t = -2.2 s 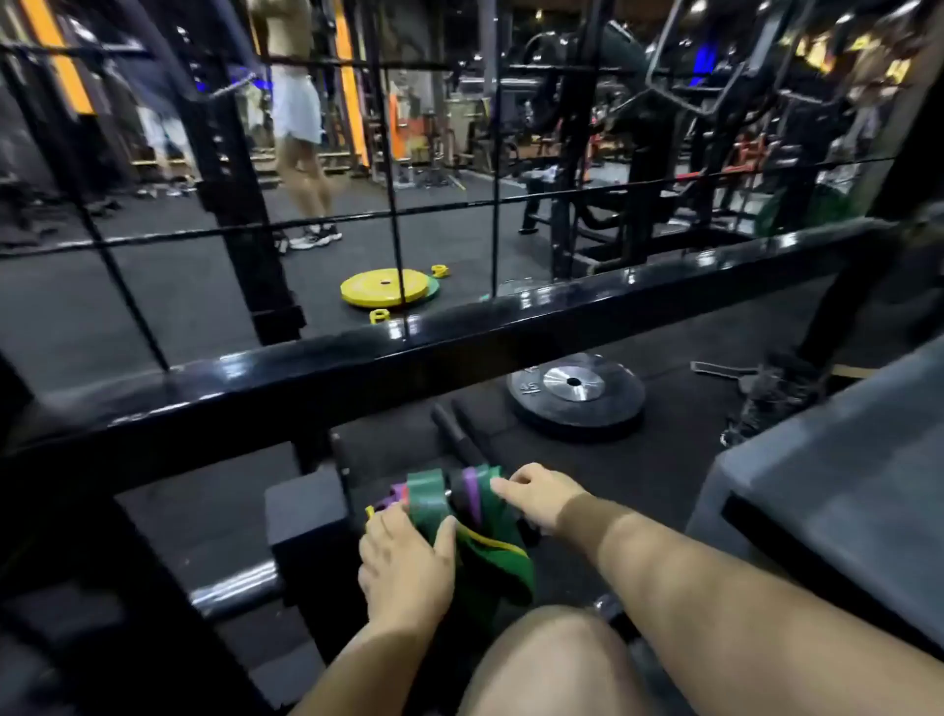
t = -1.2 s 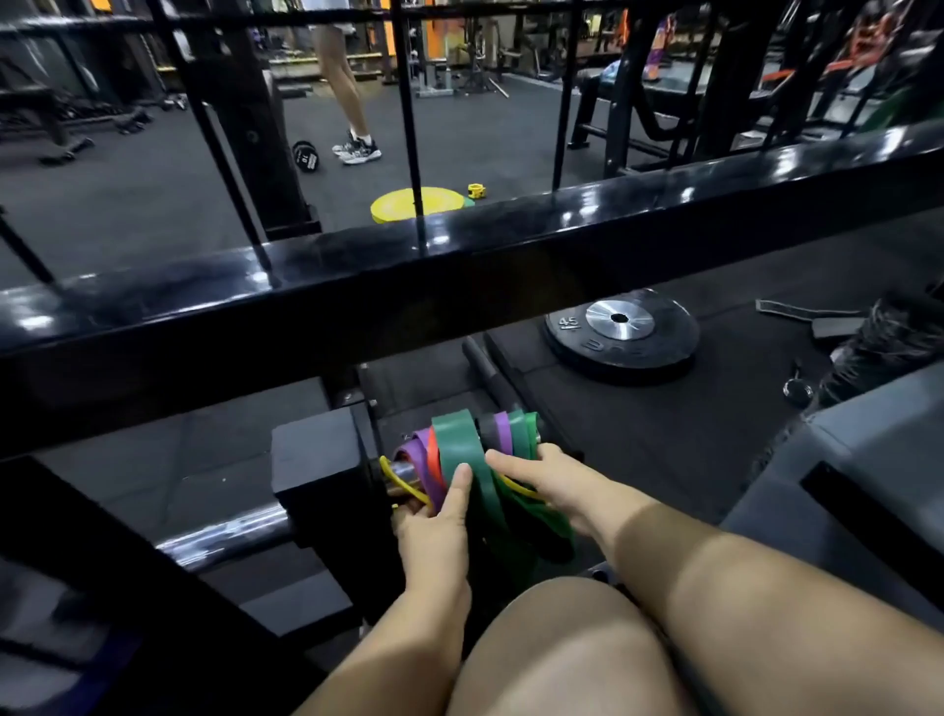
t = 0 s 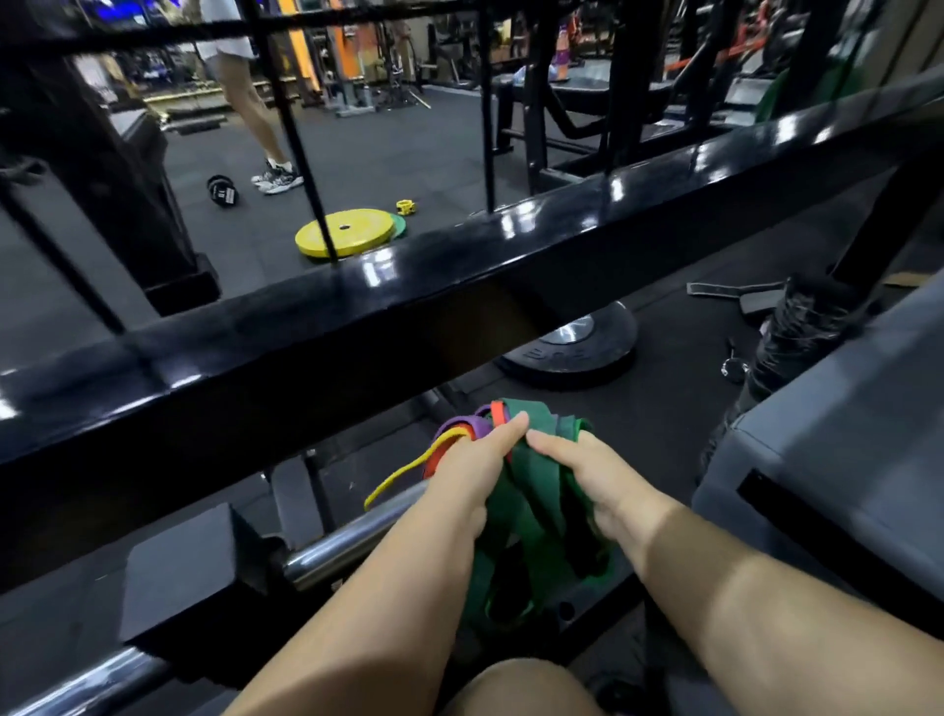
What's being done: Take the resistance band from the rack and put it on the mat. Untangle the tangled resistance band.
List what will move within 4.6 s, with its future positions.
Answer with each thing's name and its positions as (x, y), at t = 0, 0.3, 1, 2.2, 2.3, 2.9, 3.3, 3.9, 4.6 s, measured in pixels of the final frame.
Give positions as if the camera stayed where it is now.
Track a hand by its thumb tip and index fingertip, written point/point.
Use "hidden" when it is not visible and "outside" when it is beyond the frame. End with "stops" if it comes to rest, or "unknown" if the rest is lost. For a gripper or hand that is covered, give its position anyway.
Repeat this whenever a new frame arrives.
bundle of multicolored resistance bands: (519, 495) (574, 500) (788, 556) hidden hidden outside outside outside outside
thin yellow resistance band: (413, 464) (505, 439) (608, 388) hidden hidden outside outside outside hidden
left hand: (536, 412)/(534, 441) (565, 425)/(547, 444) (808, 359)/(752, 383) unknown
right hand: (526, 437)/(526, 432) (563, 430)/(616, 439) (824, 380)/(793, 375) unknown

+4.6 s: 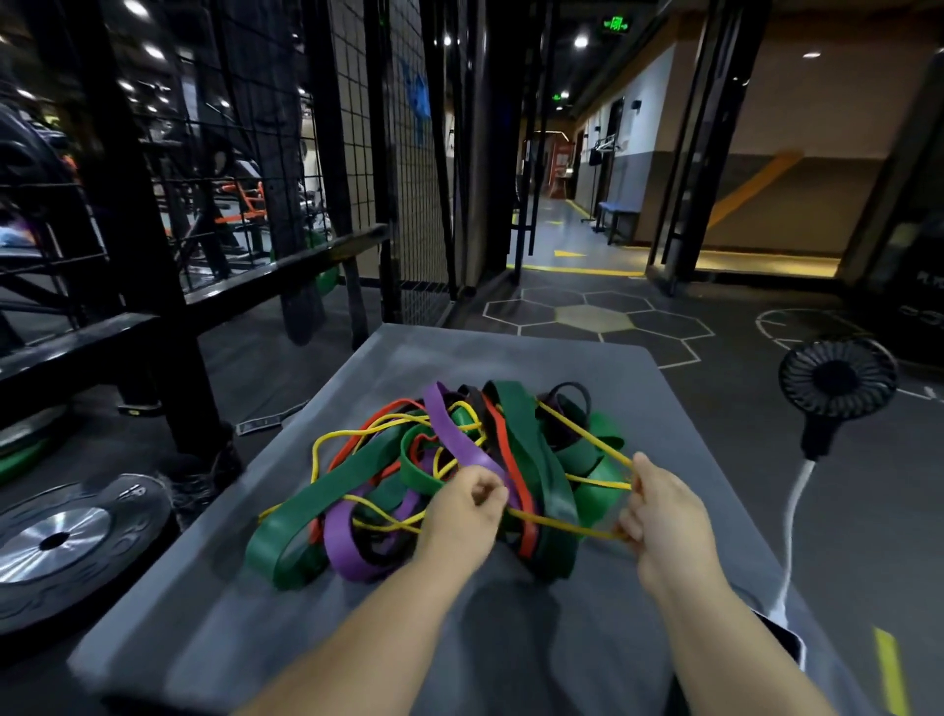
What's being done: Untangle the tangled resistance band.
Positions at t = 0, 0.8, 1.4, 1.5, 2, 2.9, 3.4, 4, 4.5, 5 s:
bundle of multicolored resistance bands: (450, 480) (442, 478) (437, 467) (437, 467) (464, 492) (490, 489) (493, 492) (484, 483) (485, 499) (491, 535)
thin yellow resistance band: (568, 520) (362, 514) (432, 460) (462, 449) (505, 503) (461, 552) (456, 514) (489, 458) (490, 483) (482, 457)
left hand: (502, 487)/(503, 488) (333, 522)/(320, 506) (294, 478)/(275, 463) (324, 474)/(315, 473) (461, 470)/(486, 522) (403, 456)/(391, 458) (445, 448)/(435, 456) (499, 472)/(471, 488) (476, 490)/(456, 515) (464, 403)/(511, 455)
right hand: (638, 459)/(646, 486) (374, 522)/(383, 497) (476, 446)/(489, 480) (518, 428)/(528, 465) (552, 500)/(549, 529) (476, 481)/(482, 457) (483, 472)/(498, 458) (489, 409)/(481, 455) (505, 429)/(513, 447) (472, 409)/(471, 421)

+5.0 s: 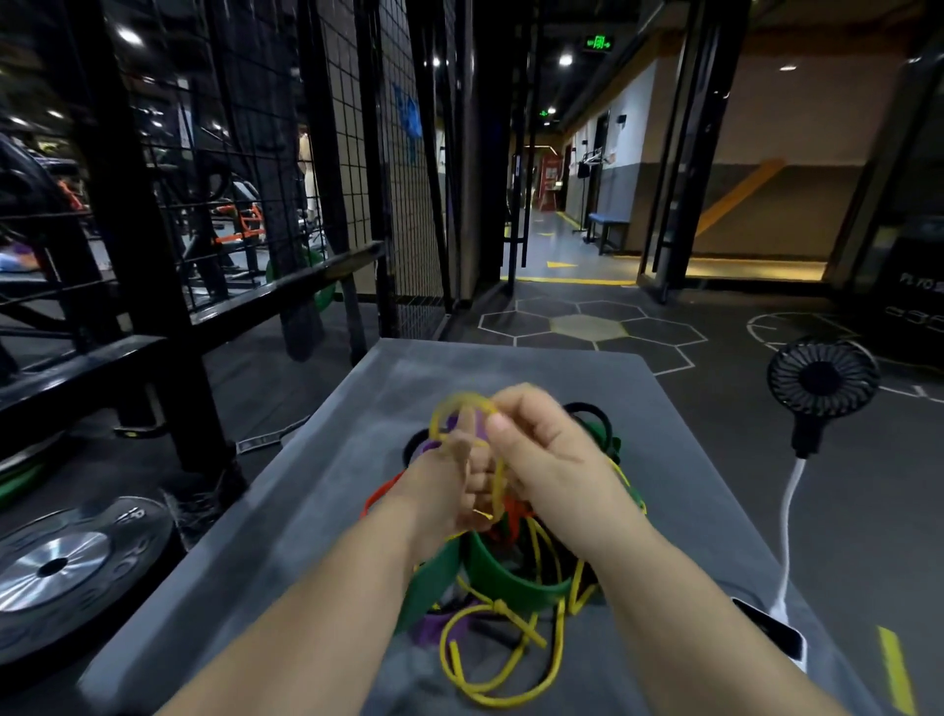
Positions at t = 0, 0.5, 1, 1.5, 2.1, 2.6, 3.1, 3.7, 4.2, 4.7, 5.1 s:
bundle of multicolored resistance bands: (501, 539) (499, 522) (488, 519) (504, 513) (505, 537) (499, 463) (508, 521) (519, 523) (514, 525) (518, 522) (529, 527)
thin yellow resistance band: (490, 465) (481, 526) (491, 558) (503, 565) (499, 531) (468, 385) (500, 457) (519, 442) (494, 449) (507, 501) (505, 535)
left hand: (469, 414)/(517, 463) (443, 464)/(479, 455) (527, 577)/(528, 633) (466, 471)/(518, 541) (538, 407)/(548, 432) (466, 295)/(465, 312) (445, 413)/(432, 457) (485, 384)/(480, 422) (409, 259)/(411, 307) (457, 427)/(396, 394) (558, 512)/(540, 451)
right hand: (479, 418)/(479, 430) (493, 526)/(502, 547) (507, 477)/(450, 556) (463, 546)/(469, 571) (519, 384)/(498, 428) (482, 248)/(472, 257) (520, 333)/(522, 360) (563, 253)/(550, 312) (584, 269)/(589, 320) (561, 405)/(589, 425) (557, 545)/(579, 510)

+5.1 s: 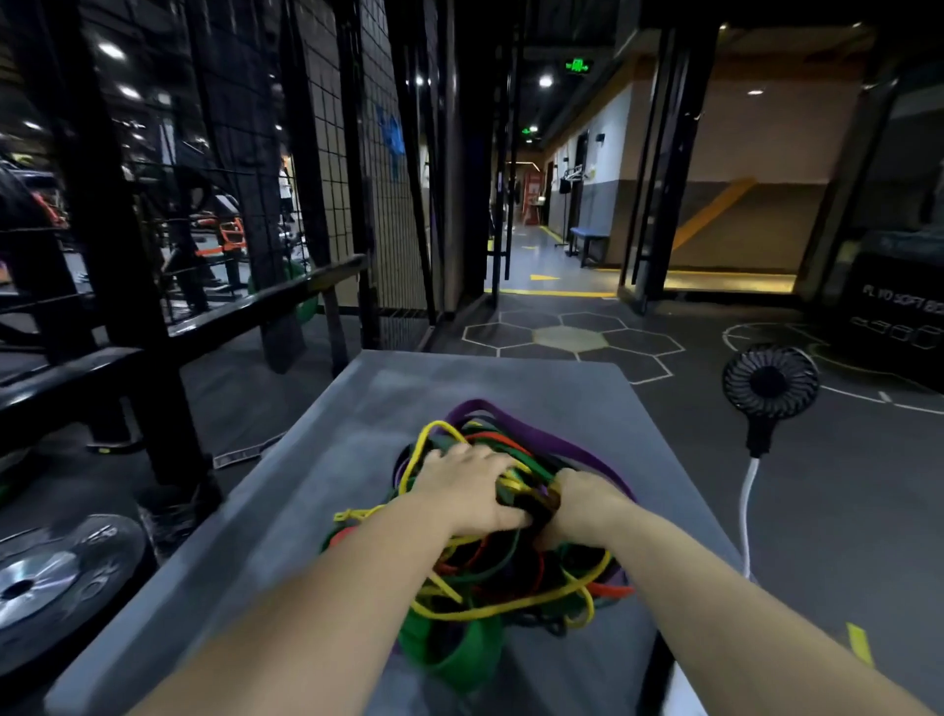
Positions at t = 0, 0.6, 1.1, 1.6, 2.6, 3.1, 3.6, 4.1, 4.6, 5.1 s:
bundle of multicolored resistance bands: (504, 531) (489, 539) (458, 451) (434, 404) (420, 472) (447, 476) (422, 476) (414, 477) (429, 477) (464, 498)
thin yellow resistance band: (479, 539) (460, 537) (445, 438) (430, 375) (462, 319) (525, 342) (532, 412) (497, 436) (561, 367) (528, 414)
left hand: (530, 514)/(513, 457) (474, 518)/(449, 497) (401, 317)/(392, 319) (404, 245)/(389, 239) (522, 180)/(508, 183) (528, 412)/(523, 402) (470, 427)/(464, 443) (476, 450)/(474, 456) (481, 385)/(487, 429) (513, 379)/(491, 371)
right hand: (528, 547)/(551, 513) (511, 537)/(527, 483) (530, 339)/(547, 310) (504, 277)/(531, 257) (455, 251)/(434, 281) (590, 180)/(575, 236) (557, 312)/(571, 341) (478, 437)/(504, 460) (591, 311)/(579, 349) (482, 412)/(492, 429)

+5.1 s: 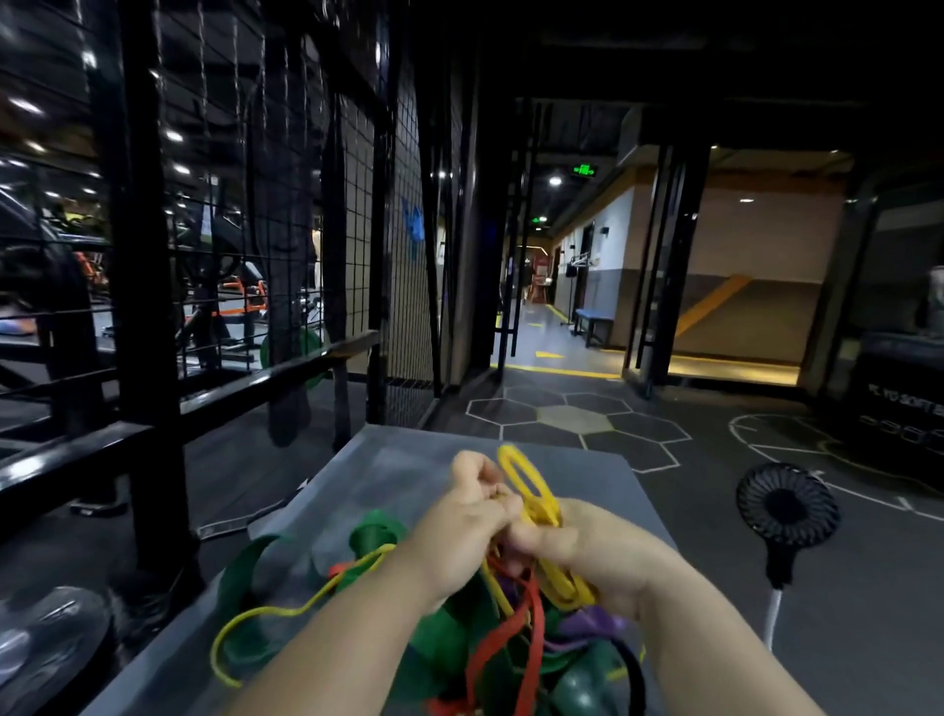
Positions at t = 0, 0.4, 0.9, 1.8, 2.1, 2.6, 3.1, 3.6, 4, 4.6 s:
bundle of multicolored resistance bands: (465, 627) (463, 612) (486, 612) (476, 639) (475, 650) (460, 644) (501, 649) (466, 642) (460, 600) (480, 650)
thin yellow resistance band: (537, 531) (565, 503) (537, 456) (558, 464) (556, 418) (578, 349) (571, 306) (584, 312) (519, 273) (575, 366)
left hand: (522, 490)/(499, 478) (509, 566)/(481, 581) (499, 350)/(499, 387) (512, 519)/(503, 495) (447, 525)/(436, 508) (404, 421)/(390, 427) (538, 435)/(546, 424) (474, 339)/(481, 359) (484, 268)/(487, 279) (494, 488)/(495, 499)
right hand: (489, 529)/(498, 547) (533, 505)/(573, 495) (509, 476)/(524, 472) (535, 431)/(528, 462) (557, 369)/(549, 392) (615, 280)/(593, 303) (582, 237)/(554, 264) (551, 277)/(562, 302) (496, 285)/(511, 297) (556, 325)/(548, 351)

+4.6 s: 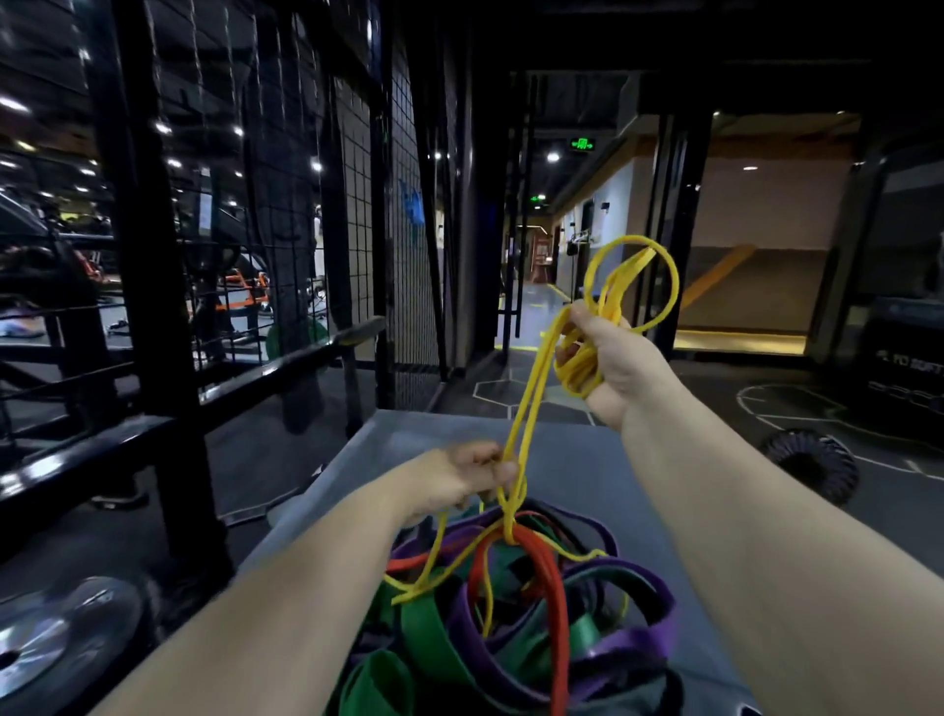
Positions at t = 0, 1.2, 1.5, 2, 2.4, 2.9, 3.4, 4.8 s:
bundle of multicolored resistance bands: (509, 620) (434, 478) (401, 500) (407, 565) (408, 606) (409, 647) (416, 642) (428, 643)
thin yellow resistance band: (590, 343) (626, 299) (578, 306) (542, 384) (579, 453) (611, 525) (575, 578) (623, 528)
left hand: (513, 466)/(515, 476) (464, 178)/(454, 184) (496, 247)/(471, 245) (522, 325)/(498, 323) (488, 420)/(468, 427) (405, 504)/(378, 481) (479, 580)/(485, 546) (435, 496)/(435, 484)
right hand: (570, 302)/(564, 328) (603, 278)/(629, 289) (551, 295)/(585, 301) (514, 397)/(542, 395) (544, 456)/(570, 449) (583, 504)/(614, 512) (544, 586)/(589, 574) (622, 509)/(635, 518)

